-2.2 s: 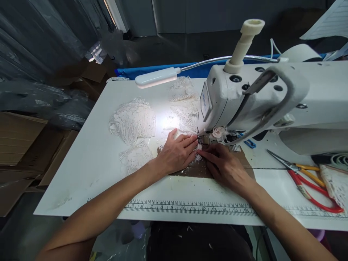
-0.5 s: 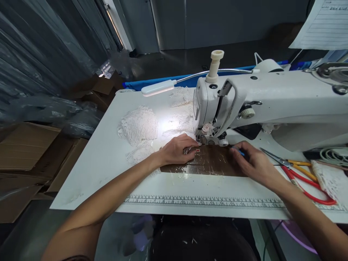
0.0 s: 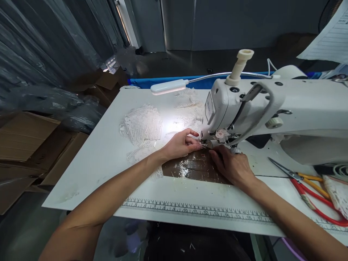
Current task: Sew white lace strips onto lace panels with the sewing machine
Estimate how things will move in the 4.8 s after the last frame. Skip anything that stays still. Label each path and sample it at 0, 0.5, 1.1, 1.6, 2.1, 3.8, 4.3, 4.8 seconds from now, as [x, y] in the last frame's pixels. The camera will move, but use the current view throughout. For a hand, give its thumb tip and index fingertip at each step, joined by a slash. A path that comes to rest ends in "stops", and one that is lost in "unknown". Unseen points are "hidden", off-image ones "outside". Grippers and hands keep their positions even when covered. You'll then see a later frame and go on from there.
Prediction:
white lace panel: [188, 138] [186, 136] [189, 142] [191, 144] [193, 144] [189, 143] [186, 139] [185, 136]
blue thread snips: [211, 149] [204, 145] [209, 158] [226, 152] [243, 145] stops
left hand: [202, 149]/[199, 140] [198, 148]/[197, 135] [200, 155]/[199, 146] [203, 153]/[202, 152] [202, 148]/[200, 150] [201, 159]/[200, 158] [199, 158]/[200, 152] [200, 158]/[199, 148]
right hand: [211, 153]/[214, 152] [205, 148]/[208, 149] [208, 160]/[208, 157] [224, 151]/[220, 149] [221, 153]/[216, 152] [213, 163]/[203, 157] [212, 160]/[204, 151] [223, 151]/[223, 151]

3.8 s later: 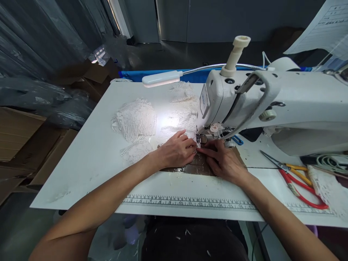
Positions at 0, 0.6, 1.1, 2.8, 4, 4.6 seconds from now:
white lace panel: [184, 138] [181, 133] [180, 130] [187, 121] stops
white lace panel: [136, 151] [136, 151] [136, 151] [142, 159] [184, 162] [185, 162]
left hand: [196, 153]/[195, 152] [194, 152]/[195, 146] [195, 152]/[194, 142] [133, 151]/[133, 149] [174, 147]/[175, 144] [197, 152]/[196, 154]
right hand: [208, 157]/[198, 151] [206, 154]/[199, 145] [218, 145]/[217, 145] unknown

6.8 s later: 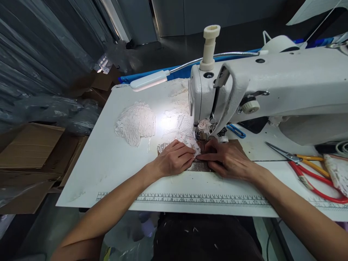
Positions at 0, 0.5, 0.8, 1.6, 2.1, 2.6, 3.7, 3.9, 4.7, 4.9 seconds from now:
white lace panel: [180, 144] [180, 143] [180, 143] [181, 143] [182, 142] [183, 141] [183, 139] stops
left hand: [195, 158]/[195, 158] [195, 161]/[195, 160] [195, 160]/[195, 160] [194, 161]/[193, 149] [194, 161]/[195, 147] [195, 157]/[197, 145] [194, 148]/[194, 140] [194, 149]/[195, 139] [193, 148]/[194, 142] [193, 148]/[194, 148]
right hand: [209, 162]/[196, 158] [213, 151]/[201, 146] [211, 155]/[198, 148] [209, 160]/[197, 158] [209, 160]/[197, 157] [209, 161]/[196, 157] [205, 156]/[194, 152] stops

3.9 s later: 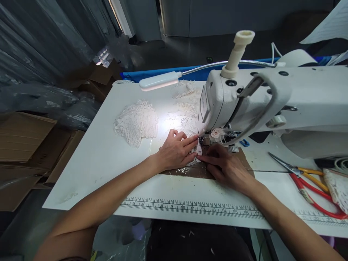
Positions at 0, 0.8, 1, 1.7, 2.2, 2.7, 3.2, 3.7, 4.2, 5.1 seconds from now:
white lace panel: [186, 143] [186, 142] [186, 141] [185, 139] [187, 141] [187, 141] [187, 136] [184, 130] [184, 129] [188, 136]
blue thread snips: [243, 141] [243, 141] [243, 141] [243, 141] [243, 141] [240, 141] [238, 153] [205, 144] [201, 141] [222, 144]
left hand: [197, 154]/[198, 144] [197, 153]/[198, 147] [197, 153]/[197, 154] [198, 147]/[197, 144] [195, 145]/[194, 144] [197, 152]/[199, 153] [199, 148]/[197, 144] [199, 146]/[196, 139] [198, 144]/[197, 135] [196, 151]/[197, 152]
right hand: [209, 163]/[197, 159] [210, 165]/[198, 158] [210, 164]/[197, 158] [209, 158]/[200, 149] [222, 149]/[216, 149] [235, 141]/[233, 134] [235, 155]/[235, 156] [206, 147]/[208, 148] [203, 144]/[207, 148] [217, 148]/[213, 148]

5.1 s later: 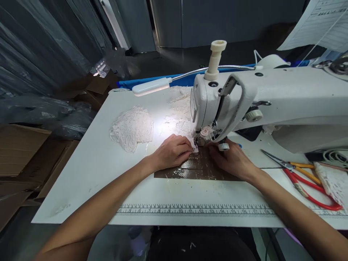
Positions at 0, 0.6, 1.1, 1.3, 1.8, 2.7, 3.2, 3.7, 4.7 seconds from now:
white lace panel: [183, 138] [183, 139] [182, 139] [181, 137] [180, 135] [180, 135] [180, 131] [179, 124] [179, 124]
blue thread snips: [216, 143] [233, 144] [233, 144] [233, 144] [233, 144] [233, 144] hidden hidden hidden
left hand: [191, 152]/[192, 154] [192, 153]/[195, 155] [193, 158]/[193, 157] [192, 158]/[193, 157] [191, 158]/[193, 153] [192, 160]/[193, 147] [190, 144]/[189, 141] [188, 137]/[193, 139] [190, 139]/[192, 140]
right hand: [212, 149]/[209, 148] [206, 156]/[197, 150] [207, 158]/[197, 152] [206, 159]/[196, 153] [203, 157]/[196, 150] [213, 145]/[212, 148] [216, 147]/[216, 148] [215, 149]/[215, 148] [215, 151]/[211, 142]

